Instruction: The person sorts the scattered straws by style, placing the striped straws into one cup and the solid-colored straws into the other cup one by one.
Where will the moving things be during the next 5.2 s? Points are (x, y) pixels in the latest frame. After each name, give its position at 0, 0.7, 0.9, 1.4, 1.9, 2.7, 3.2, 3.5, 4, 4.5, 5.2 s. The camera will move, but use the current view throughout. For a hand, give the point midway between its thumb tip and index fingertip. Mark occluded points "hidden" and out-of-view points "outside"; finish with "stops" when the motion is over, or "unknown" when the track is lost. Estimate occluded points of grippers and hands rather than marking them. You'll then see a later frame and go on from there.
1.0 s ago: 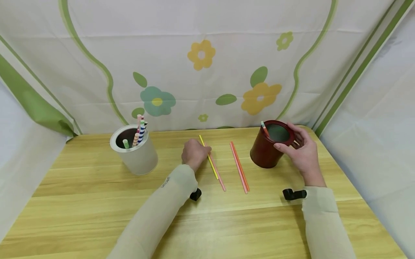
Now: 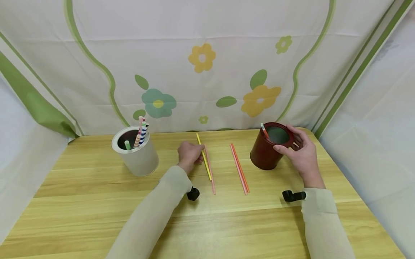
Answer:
yellow straw: (204, 157) (197, 151) (197, 149) (200, 141) (209, 130) (241, 118) (259, 114) (262, 118) (263, 128) (262, 131) (266, 133)
pink straw: (210, 170) (242, 180) stops
left hand: (202, 151) (194, 143) (192, 141) (196, 133) (204, 121) (237, 108) (256, 105) (260, 112) (263, 124) (262, 129) (263, 132)

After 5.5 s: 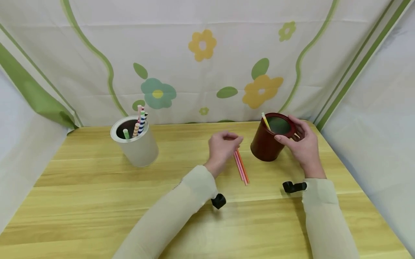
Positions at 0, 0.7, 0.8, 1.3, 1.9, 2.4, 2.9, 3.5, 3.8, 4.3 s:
pink straw: (237, 164) (237, 164) (237, 164) (235, 148) (232, 149) (233, 148) (230, 141) (225, 124) (231, 113) (239, 97)
pink straw: (240, 166) (240, 166) (240, 166) (240, 166) (235, 156) (238, 161) stops
left hand: (243, 138) (232, 147) (233, 148) (232, 150) (229, 153) (226, 149) (218, 139) (214, 133) (214, 126) (223, 112)

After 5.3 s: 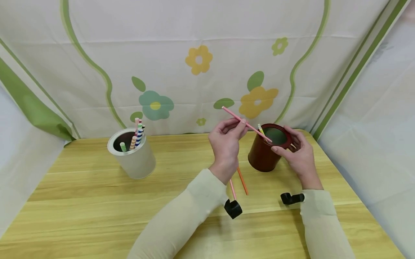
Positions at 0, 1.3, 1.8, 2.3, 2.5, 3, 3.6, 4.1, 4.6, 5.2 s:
pink straw: (247, 124) (259, 133) (259, 133) (259, 134) (259, 134) (260, 135) stops
pink straw: (233, 189) (233, 189) (233, 189) (233, 189) (233, 189) (233, 189) (233, 189) (233, 189) (233, 189) (219, 170)
left hand: (245, 118) (261, 130) (260, 131) (259, 132) (259, 132) (260, 131) (251, 135) (222, 154) (222, 157) (225, 158)

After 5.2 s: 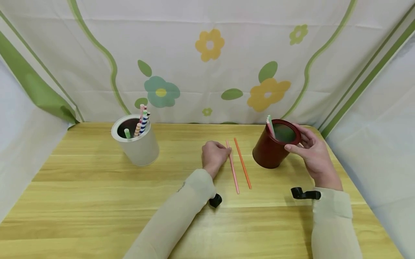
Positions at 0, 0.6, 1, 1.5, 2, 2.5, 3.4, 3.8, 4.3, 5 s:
pink straw: (233, 168) (228, 168) (229, 168) (229, 169) (228, 168) (225, 161) (218, 144) (224, 135) (234, 117) (256, 113)
left hand: (230, 151) (228, 156) (230, 153) (229, 152) (226, 150) (219, 143) (212, 130) (215, 123) (225, 106) (250, 101)

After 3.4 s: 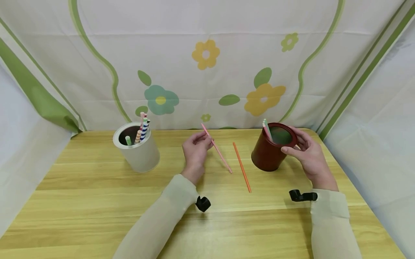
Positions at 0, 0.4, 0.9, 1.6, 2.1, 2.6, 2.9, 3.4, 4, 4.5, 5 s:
pink straw: (217, 148) (222, 139) (230, 121) (251, 116) (260, 128) (265, 131) stops
left hand: (210, 135) (213, 128) (221, 111) (244, 106) (256, 119) (266, 126) (265, 128) (269, 129) (260, 133) (239, 145) (236, 152)

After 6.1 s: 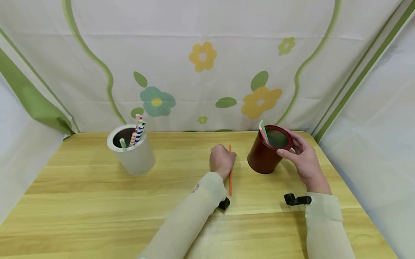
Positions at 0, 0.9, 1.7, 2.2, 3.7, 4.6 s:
orange straw: (230, 170) (234, 173) (233, 172) (237, 171) (231, 164) (250, 124)
left hand: (233, 158) (232, 159) (234, 158) (230, 151) (222, 145) (232, 114)

